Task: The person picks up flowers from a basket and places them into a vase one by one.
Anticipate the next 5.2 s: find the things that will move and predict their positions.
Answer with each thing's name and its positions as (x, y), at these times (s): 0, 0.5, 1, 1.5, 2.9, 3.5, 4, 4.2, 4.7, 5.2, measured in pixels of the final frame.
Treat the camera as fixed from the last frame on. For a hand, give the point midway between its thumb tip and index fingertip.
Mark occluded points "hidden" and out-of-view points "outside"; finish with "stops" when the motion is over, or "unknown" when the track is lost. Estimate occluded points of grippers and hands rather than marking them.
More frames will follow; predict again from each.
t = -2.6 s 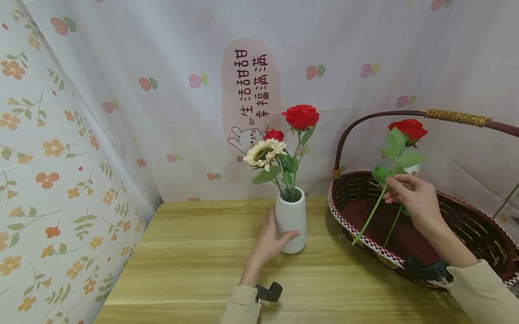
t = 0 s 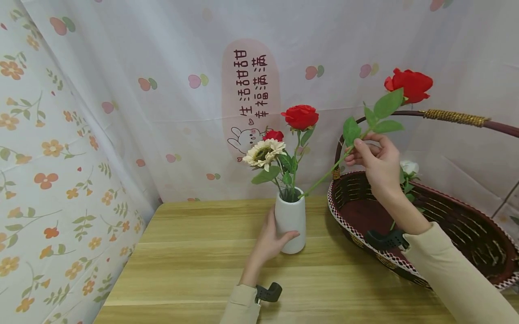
red rose with stem: (371, 129) (356, 129) (342, 138) (328, 147) (311, 155) stops
right hand: (363, 140) (349, 142) (333, 151) (322, 160) (306, 175) (303, 180) (304, 181) (306, 182) (312, 186) (325, 188)

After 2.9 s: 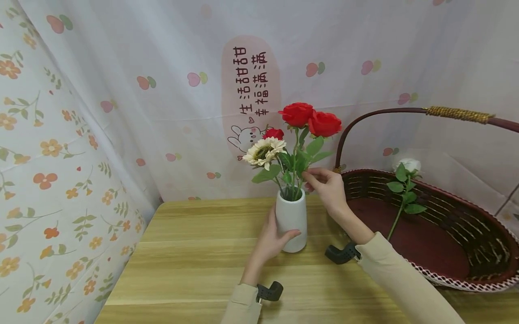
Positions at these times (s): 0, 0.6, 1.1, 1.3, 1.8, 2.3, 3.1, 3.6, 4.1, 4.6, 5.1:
right hand: (307, 174) (304, 179) (305, 180) (307, 181) (313, 185) (326, 187) (362, 178) (381, 174) (393, 175) (403, 181) (405, 196)

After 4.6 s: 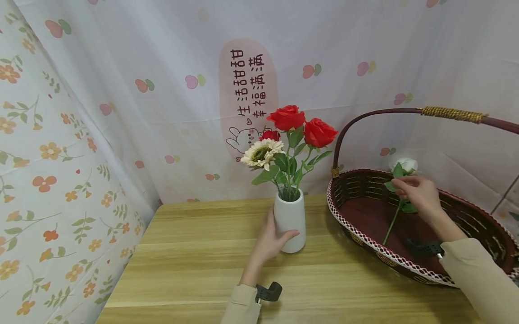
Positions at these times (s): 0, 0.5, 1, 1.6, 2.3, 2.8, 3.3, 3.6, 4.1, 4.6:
white rose with stem: (403, 190) (403, 190) (403, 190) (403, 190) (402, 184) (402, 171) (403, 164) (405, 163) (401, 154) (381, 162)
right hand: (400, 181) (402, 195) (403, 208) (402, 215) (402, 203) (400, 186) (402, 180) (402, 177) (393, 171) (375, 178)

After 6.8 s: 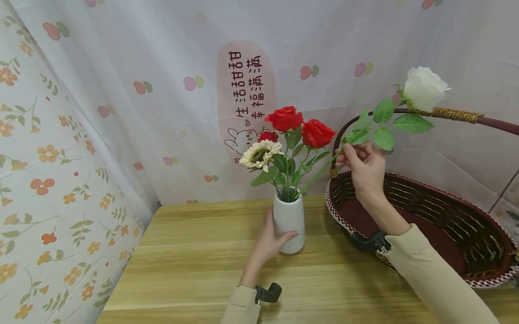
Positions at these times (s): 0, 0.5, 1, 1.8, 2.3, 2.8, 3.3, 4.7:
white rose with stem: (369, 129) (357, 139) (349, 151) (336, 156) (332, 159) (328, 160) (322, 161) (322, 159)
right hand: (349, 147) (336, 158) (327, 170) (316, 177) (311, 180) (309, 184) (305, 186) (312, 194)

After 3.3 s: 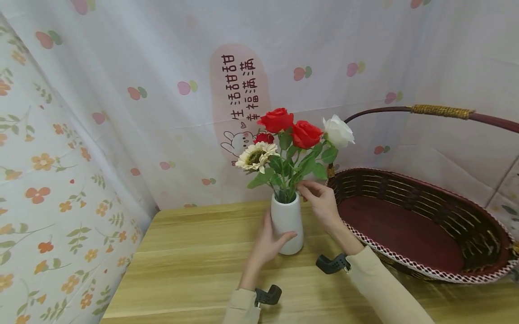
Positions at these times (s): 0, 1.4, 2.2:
right hand: (301, 186) (309, 194) (325, 197)

